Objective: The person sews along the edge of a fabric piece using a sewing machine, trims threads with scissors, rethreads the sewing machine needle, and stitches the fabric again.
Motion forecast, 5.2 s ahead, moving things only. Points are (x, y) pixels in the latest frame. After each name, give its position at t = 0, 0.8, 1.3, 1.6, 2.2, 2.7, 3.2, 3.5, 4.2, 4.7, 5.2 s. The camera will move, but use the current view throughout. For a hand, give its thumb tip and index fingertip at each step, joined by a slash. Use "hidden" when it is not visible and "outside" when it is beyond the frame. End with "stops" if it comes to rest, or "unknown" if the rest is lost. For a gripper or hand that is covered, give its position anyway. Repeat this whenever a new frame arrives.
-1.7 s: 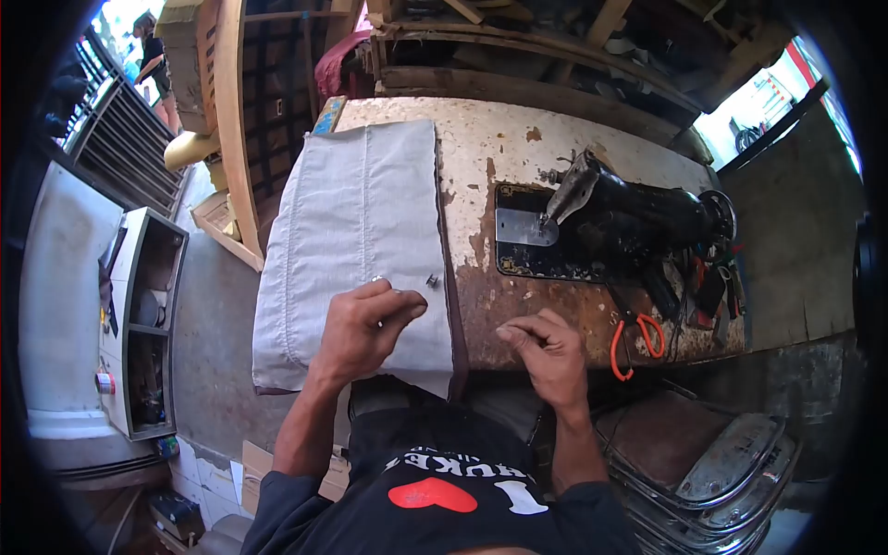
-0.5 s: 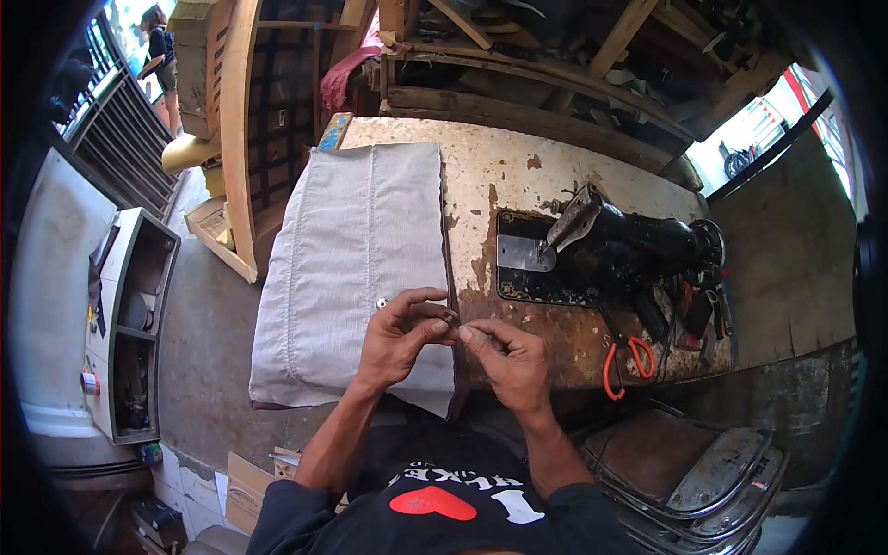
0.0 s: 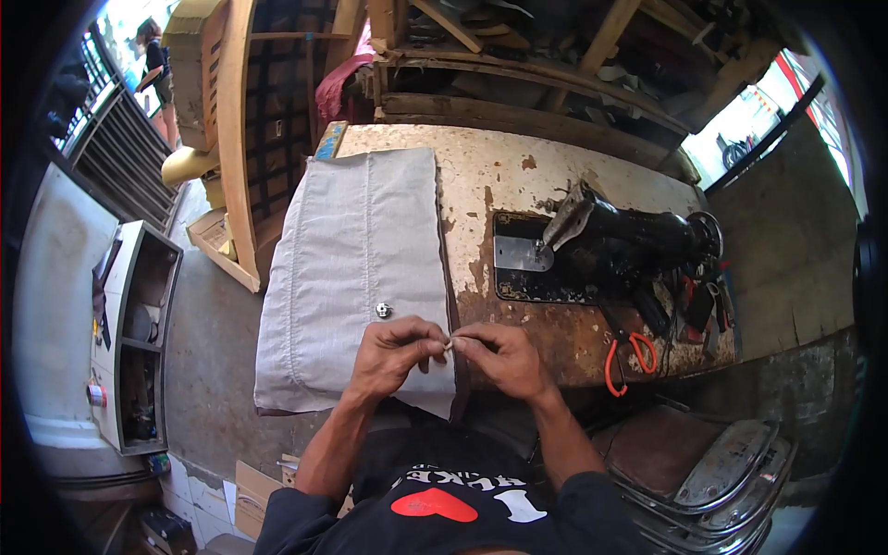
small metal bobbin: (448, 344) (481, 363) (691, 266) (695, 269) (701, 262) hidden hidden hidden hidden hidden (702, 261)
left hand: (439, 344)/(444, 343) (468, 361)/(473, 361) (681, 259)/(683, 259) (686, 258)/(686, 257) (686, 259)/(689, 259) (683, 300)/(685, 304) (680, 304)/(683, 305) (680, 303)/(681, 305) (686, 312)/(685, 314) stops
right hand: (457, 343)/(452, 337) (497, 370)/(498, 363) (638, 412)/(639, 408) (661, 429)/(664, 423) (719, 270)/(717, 245) (719, 253)/(714, 245) stops

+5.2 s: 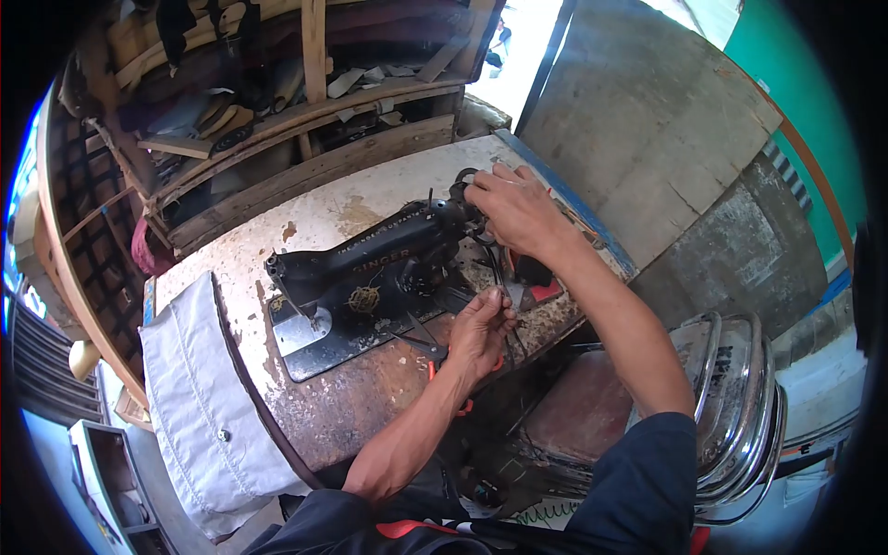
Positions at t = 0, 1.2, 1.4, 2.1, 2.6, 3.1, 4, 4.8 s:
left hand: (494, 292)/(498, 293) (497, 292)/(501, 292) (496, 292)/(501, 293) (495, 292)/(501, 292) (496, 291)/(501, 290) (496, 291)/(502, 290) (498, 292)/(504, 292) (456, 259)/(473, 258)

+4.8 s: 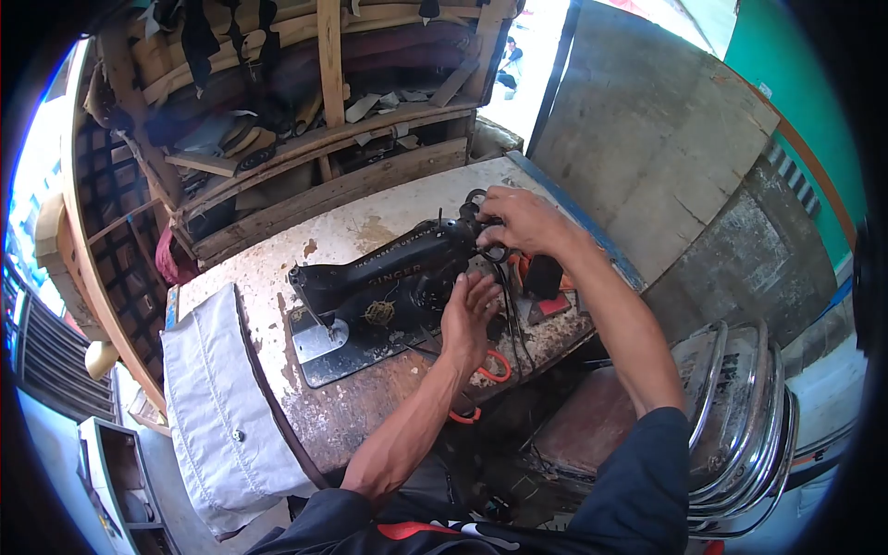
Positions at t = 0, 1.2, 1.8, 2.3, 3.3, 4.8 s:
small metal bobbin: (483, 247) (256, 394) (246, 420) hidden hidden hidden
silver bobbin case: (239, 436) (243, 436) (243, 423) (248, 420) (230, 423) (270, 478)
orange-handled scissors: (475, 380) (475, 380) (475, 380) (475, 380) (475, 380) (393, 473)
thin sewing thread: hidden hidden hidden (252, 426) (250, 450) (282, 527)
left hand: (465, 273)/(482, 273) (243, 439)/(232, 426) (247, 432)/(236, 414) (253, 429)/(236, 410) (231, 423)/(215, 408) (257, 497)/(257, 466)
right hand: (484, 234)/(484, 218) (255, 403)/(253, 384) (242, 411)/(242, 410) (253, 430)/(259, 427) (272, 472)/(268, 464) (371, 501)/(328, 464)

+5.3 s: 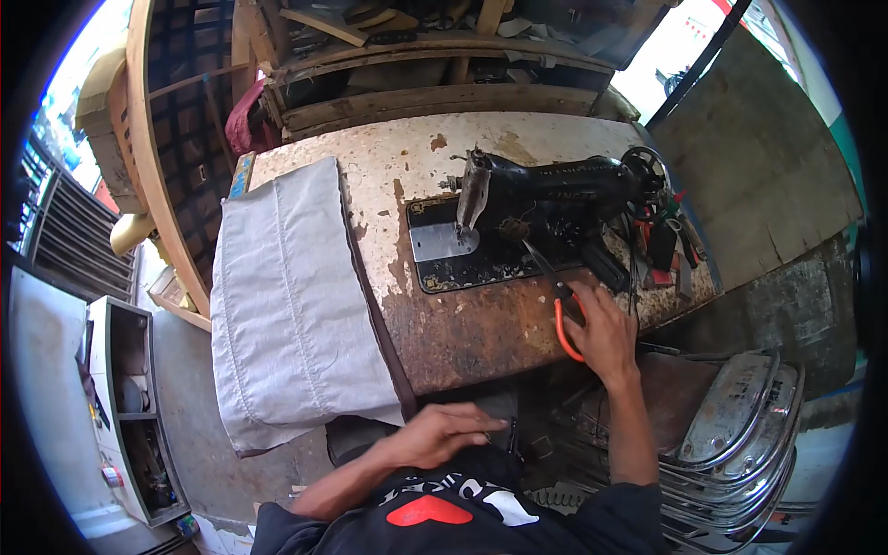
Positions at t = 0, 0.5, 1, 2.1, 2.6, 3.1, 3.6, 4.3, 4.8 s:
thin sewing thread: hidden hidden hidden hidden (662, 266) (610, 157) (443, 157) (451, 218) (470, 280)
left hand: (479, 438)/(498, 417) (435, 417)/(439, 417) (471, 406)/(475, 406) (508, 424)/(514, 417) (651, 260)/(644, 248) (564, 111)/(556, 108) (405, 149)/(403, 149) (429, 221)/(439, 228) (415, 176)/(430, 185)
right hand: (565, 321)/(574, 286) (578, 459)/(556, 426) (540, 316)/(522, 312) (717, 274)/(714, 282) (668, 277)/(666, 264) (637, 219)/(638, 204) (626, 251)/(627, 232) (625, 275)/(623, 257) (598, 269)/(599, 259)

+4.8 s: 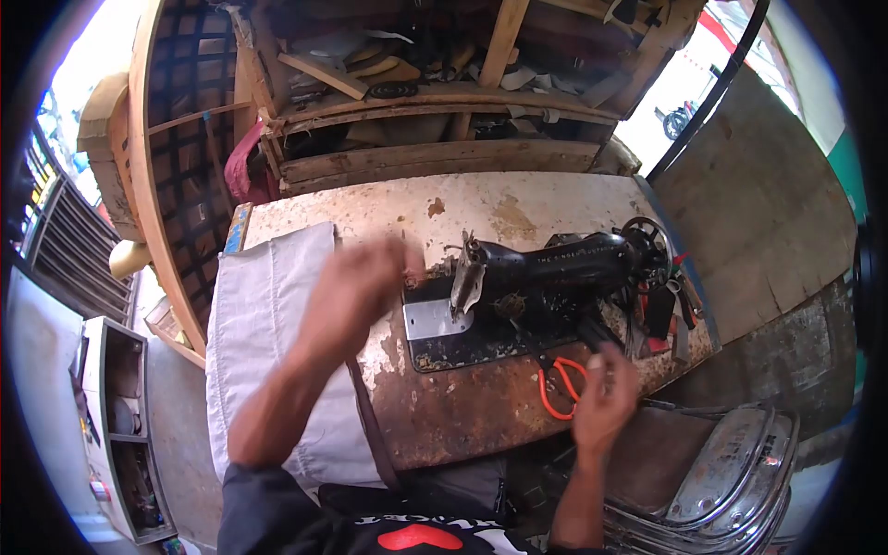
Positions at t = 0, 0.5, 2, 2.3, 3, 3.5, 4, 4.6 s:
thin sewing thread: (460, 375) (487, 517) (442, 240) (441, 243) (441, 240) (444, 246) (456, 250) hidden
left hand: (405, 279)/(420, 289) (470, 528)/(493, 496) (425, 236)/(429, 232) (424, 239)/(427, 238) (424, 235)/(426, 235) (429, 242)/(431, 243) (442, 259)/(442, 248) (181, 400)/(198, 387)
right hand: (590, 359)/(593, 345) (495, 522)/(497, 518) (437, 412)/(438, 403) stops

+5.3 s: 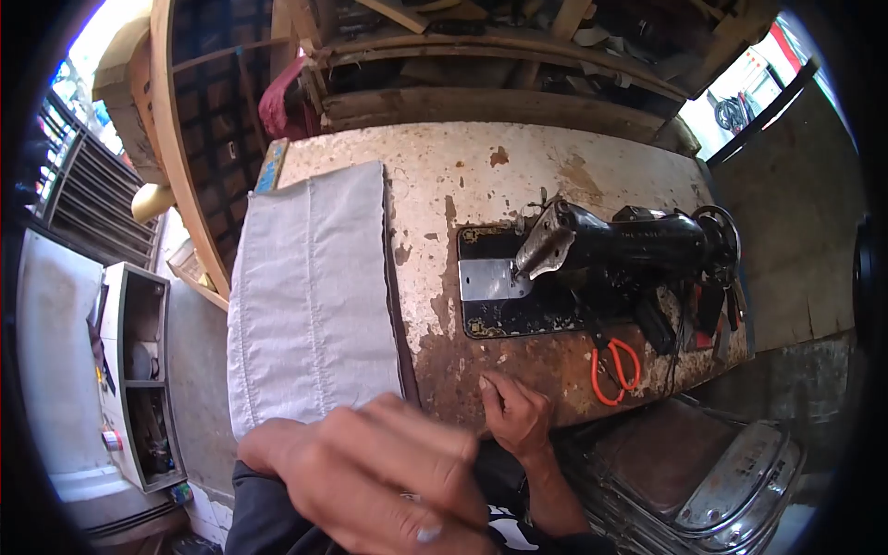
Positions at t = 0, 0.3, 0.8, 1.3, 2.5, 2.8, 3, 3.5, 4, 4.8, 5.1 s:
left hand: (485, 538)/(481, 526) (497, 289)/(501, 279) (497, 279)/(499, 271) (499, 276)/(499, 266) (498, 286)/(498, 278) (498, 286)/(499, 278) (498, 285)/(497, 278) (498, 283)/(497, 278) (496, 278)/(497, 276) (501, 281)/(500, 275) (504, 280)/(503, 275)
right hand: (487, 385)/(487, 375) (486, 380)/(487, 372) (487, 374)/(489, 367) (487, 373)/(489, 365) (487, 371)/(491, 364) (486, 371)/(490, 364) (486, 370)/(489, 363) (486, 371)/(489, 364) (486, 370)/(489, 364) (487, 368)/(491, 360) (526, 289)/(535, 279)

